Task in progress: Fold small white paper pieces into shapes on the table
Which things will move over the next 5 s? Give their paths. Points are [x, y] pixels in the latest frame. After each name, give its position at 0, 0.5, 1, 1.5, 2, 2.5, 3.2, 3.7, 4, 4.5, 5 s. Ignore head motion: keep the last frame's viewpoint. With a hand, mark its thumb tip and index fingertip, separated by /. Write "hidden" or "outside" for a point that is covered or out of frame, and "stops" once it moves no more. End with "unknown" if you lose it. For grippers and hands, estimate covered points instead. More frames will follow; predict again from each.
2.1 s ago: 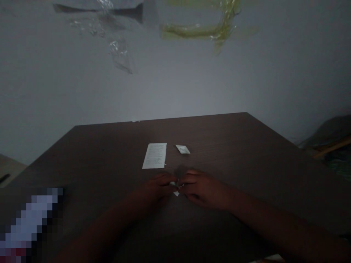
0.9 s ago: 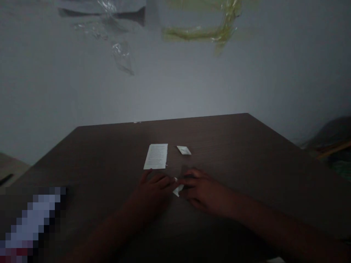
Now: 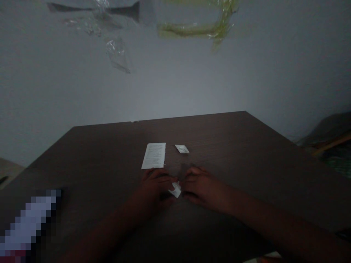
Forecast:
small folded white paper: [176, 190] [179, 193] [176, 184] [177, 183] [179, 184] [179, 187] [179, 186] [180, 188] [179, 188] [179, 190] [179, 191]
left hand: [169, 197]/[176, 193] [171, 193]/[177, 193] [166, 184]/[171, 185] [167, 185]/[168, 188] [170, 186]/[168, 189] [173, 187]/[166, 186] [172, 188]/[166, 188] unknown
right hand: [184, 197]/[181, 195] [180, 191]/[181, 194] [180, 186]/[179, 186] [181, 183]/[182, 184] [182, 182]/[185, 185] [181, 182]/[187, 181] [182, 180]/[188, 182] [183, 182]/[188, 183] [182, 182]/[188, 184] [181, 184]/[186, 186] [180, 185]/[182, 188]

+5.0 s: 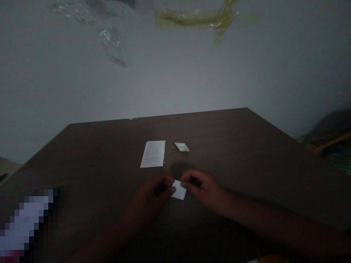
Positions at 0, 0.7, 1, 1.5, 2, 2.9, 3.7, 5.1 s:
right hand: [180, 183]/[182, 186] [179, 187]/[179, 188] [181, 185]/[181, 185] [186, 179]/[186, 180] [181, 189]/[180, 190] [185, 207]/[180, 193] [183, 189]/[183, 189] [183, 201]/[181, 203]

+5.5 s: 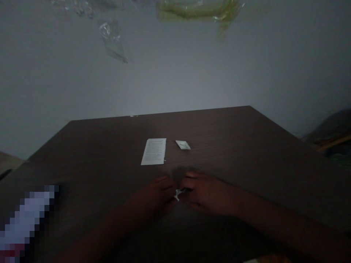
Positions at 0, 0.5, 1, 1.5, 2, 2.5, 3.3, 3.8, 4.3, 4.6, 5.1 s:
small folded white paper: [178, 194] [180, 194] [178, 193] [176, 194] [178, 190] [176, 191] [183, 187] [178, 190] [178, 189] [179, 190] [180, 193]
left hand: [172, 199]/[178, 200] [173, 197]/[177, 204] [166, 214]/[179, 202] [168, 201]/[170, 203] [167, 191]/[175, 192] [168, 190]/[176, 192] [173, 191]/[179, 194] [174, 191]/[180, 196] [173, 189]/[176, 194] [173, 192]/[177, 197] [172, 191]/[177, 199]
right hand: [185, 202]/[183, 202] [189, 197]/[189, 201] [192, 197]/[189, 199] [187, 200]/[185, 199] [183, 205]/[178, 205] [184, 188]/[179, 187] [181, 189]/[182, 190] [180, 191]/[183, 194] [181, 190]/[184, 194] [181, 192]/[181, 196] [181, 193]/[180, 197]

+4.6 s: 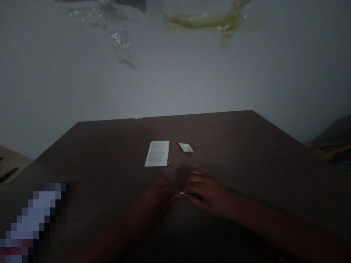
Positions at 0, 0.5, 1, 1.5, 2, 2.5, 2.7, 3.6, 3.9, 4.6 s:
left hand: [175, 194]/[179, 199] [175, 193]/[179, 201] [173, 193]/[178, 202] [177, 192]/[180, 199] [172, 188]/[173, 195] [176, 191]/[178, 195] [176, 191]/[177, 199] [177, 194]/[179, 202] [177, 197]/[179, 202] [178, 198]/[179, 204]
right hand: [184, 194]/[184, 198] [184, 196]/[182, 199] [184, 194]/[184, 200] [184, 194]/[185, 200] [187, 189]/[190, 194] [182, 204]/[180, 194] [182, 196]/[185, 199] [185, 196]/[189, 201] stops

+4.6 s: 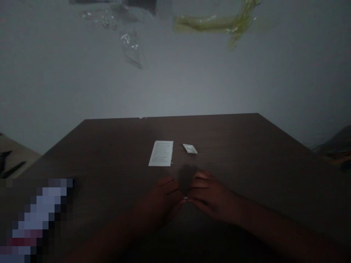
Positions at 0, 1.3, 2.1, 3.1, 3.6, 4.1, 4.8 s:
small folded white paper: [186, 197] [186, 193] [185, 185] [188, 196] [185, 190] [180, 180] [186, 186]
left hand: [181, 199]/[182, 205] [177, 193]/[181, 198] [174, 188]/[180, 189] [180, 195]/[183, 201] [177, 189]/[180, 191] [175, 187]/[179, 182] [182, 193]/[184, 189]
right hand: [187, 199]/[189, 203] [192, 193]/[189, 197] [188, 190]/[197, 190] [186, 195]/[188, 201] [193, 187]/[188, 194] [194, 188]/[196, 195] [190, 192]/[187, 197]

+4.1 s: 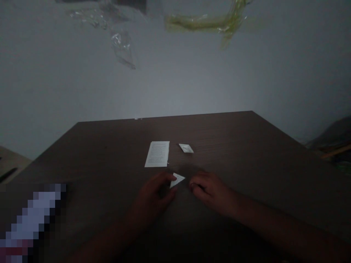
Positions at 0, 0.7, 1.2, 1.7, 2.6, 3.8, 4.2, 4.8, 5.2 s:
small folded white paper: [177, 180] [182, 185] [183, 187] [185, 188] [185, 188] [183, 189] [181, 188] [183, 192] [184, 196]
left hand: [172, 187]/[176, 182] [179, 192]/[181, 188] [179, 194]/[183, 187] [180, 196]/[181, 188] [180, 198]/[183, 189] [182, 192]/[175, 191] unknown
right hand: [191, 187]/[193, 195] [186, 191]/[184, 196] [184, 193]/[183, 194] [188, 193]/[183, 191] [189, 192]/[183, 191] [188, 189]/[183, 185] [183, 191]/[184, 186] [183, 191]/[187, 188] [184, 193]/[187, 192]

